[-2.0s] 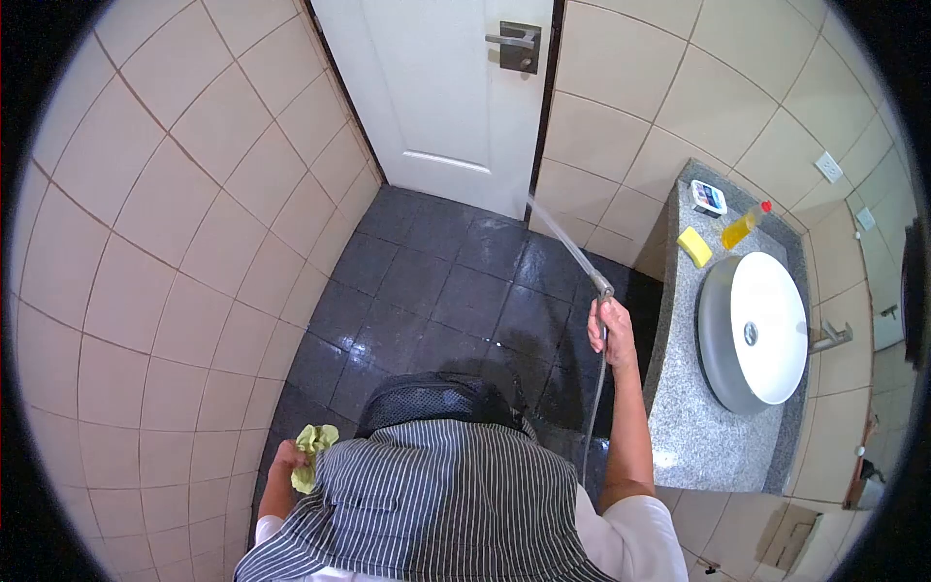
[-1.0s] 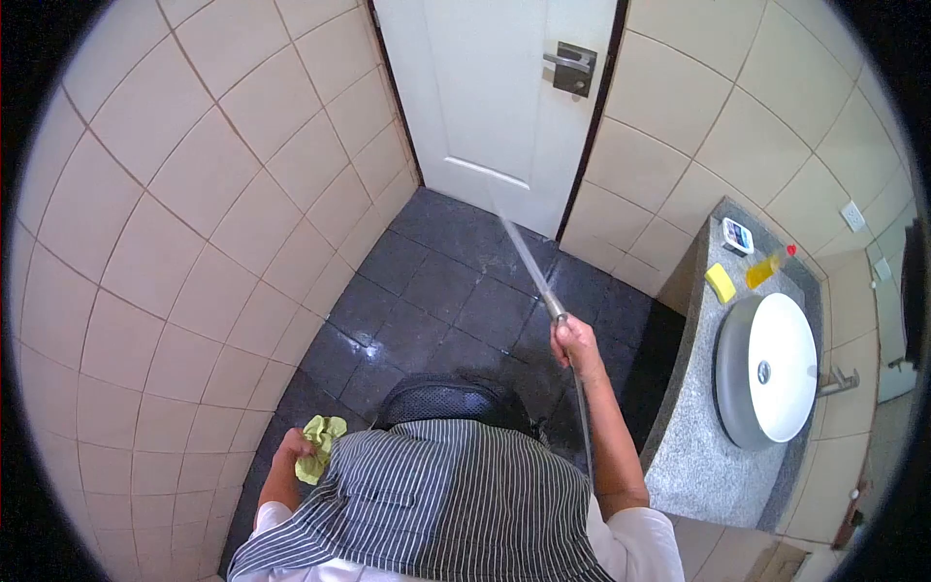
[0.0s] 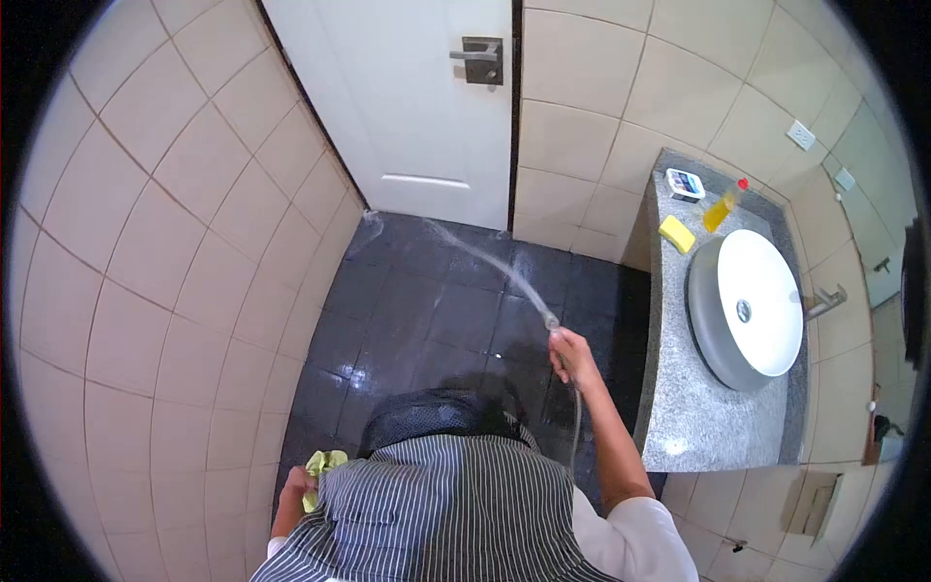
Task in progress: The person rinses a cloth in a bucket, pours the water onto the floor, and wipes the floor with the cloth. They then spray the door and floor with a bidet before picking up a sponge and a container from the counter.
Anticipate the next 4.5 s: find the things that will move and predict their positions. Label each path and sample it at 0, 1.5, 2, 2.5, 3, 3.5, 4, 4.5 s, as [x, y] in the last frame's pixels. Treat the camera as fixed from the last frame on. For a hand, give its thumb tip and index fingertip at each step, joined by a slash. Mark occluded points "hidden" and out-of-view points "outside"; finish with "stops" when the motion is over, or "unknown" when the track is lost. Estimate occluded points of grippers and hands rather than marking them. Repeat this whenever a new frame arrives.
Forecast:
chrome bidet sprayer: [554, 329] [561, 330] [566, 330] [581, 428] [589, 520] [601, 562] outside outside
light green cloth: [321, 473] [307, 435] [307, 411] [323, 424] [362, 422] [388, 439] [399, 441] [420, 436]
left hand: [317, 478]/[311, 468] [300, 442]/[295, 438] [302, 418]/[309, 407] [326, 418]/[325, 419] [348, 428]/[358, 420] [377, 442]/[381, 436] [389, 451]/[388, 434] [408, 437]/[411, 426]
right hand: [552, 329]/[553, 346] [555, 330]/[568, 335] [562, 328]/[572, 337] [580, 426]/[583, 436] [588, 520]/[587, 527] [601, 563]/[599, 565] outside outside

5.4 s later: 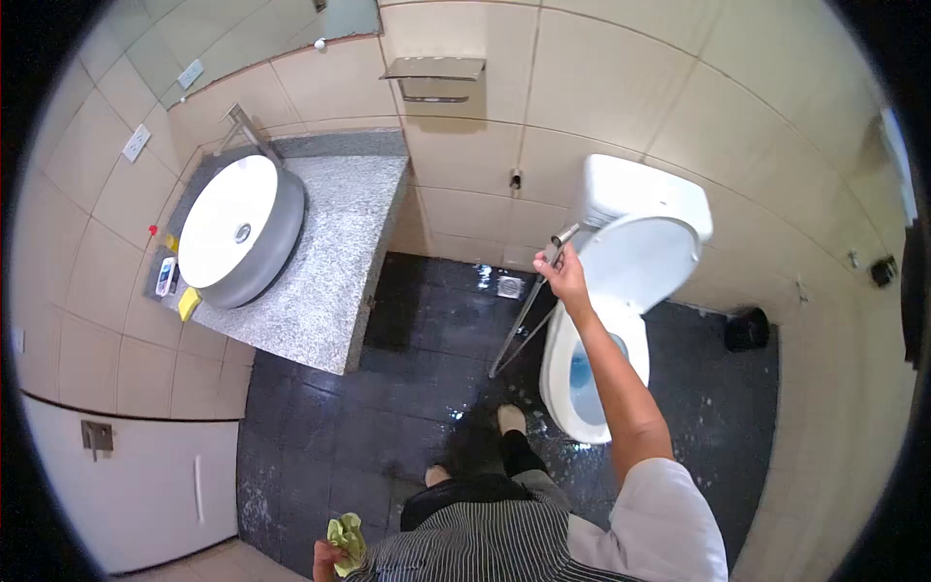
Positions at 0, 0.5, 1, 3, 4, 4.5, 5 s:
chrome bidet sprayer: [559, 244] [533, 147] [533, 168] [645, 352] hidden hidden hidden
light green cloth: [346, 541] [402, 565] [397, 553] [371, 484] [377, 555] [267, 502] [167, 354]
yellow and green sponge: [188, 303] [188, 303] [188, 303] [188, 303] [184, 304] [184, 316] [164, 277]
left hand: [350, 543]/[344, 533] [406, 571]/[396, 558] [401, 561]/[390, 549] [366, 492]/[356, 486] [370, 555]/[373, 556] [264, 502]/[259, 495] [158, 353]/[156, 342]
right hand: [537, 258]/[548, 237] [513, 153]/[527, 147] [515, 169]/[525, 165] [641, 345]/[642, 348] [184, 300]/[181, 294] [181, 310]/[178, 304] [152, 278]/[157, 271]

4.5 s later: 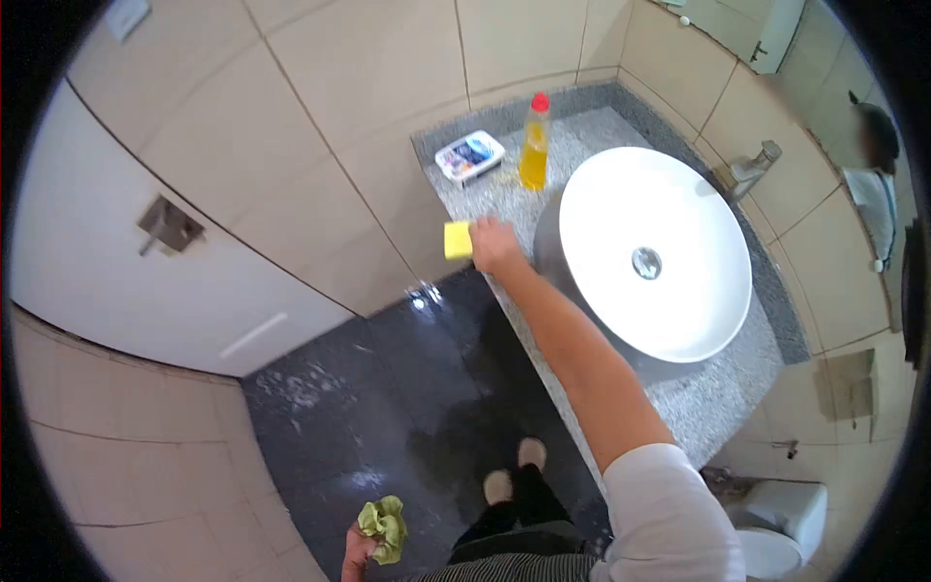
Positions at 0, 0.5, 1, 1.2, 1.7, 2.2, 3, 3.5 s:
light green cloth: [383, 528] [430, 319] [516, 201] stops
yellow and green sponge: [461, 240] [524, 198] [499, 186] [480, 186] [485, 189] stops
left hand: [383, 533]/[377, 514] [425, 317]/[428, 284] [454, 168]/[464, 143] [458, 167]/[470, 155] [453, 161]/[461, 159] [450, 158]/[454, 158] [504, 143]/[499, 138] [511, 142]/[502, 140]
right hand: [476, 240]/[476, 226] [522, 194]/[532, 188] [495, 173]/[502, 174] [479, 176]/[491, 177] [483, 179]/[494, 185] [485, 177]/[495, 185] [492, 183]/[497, 183] [493, 184]/[497, 183]

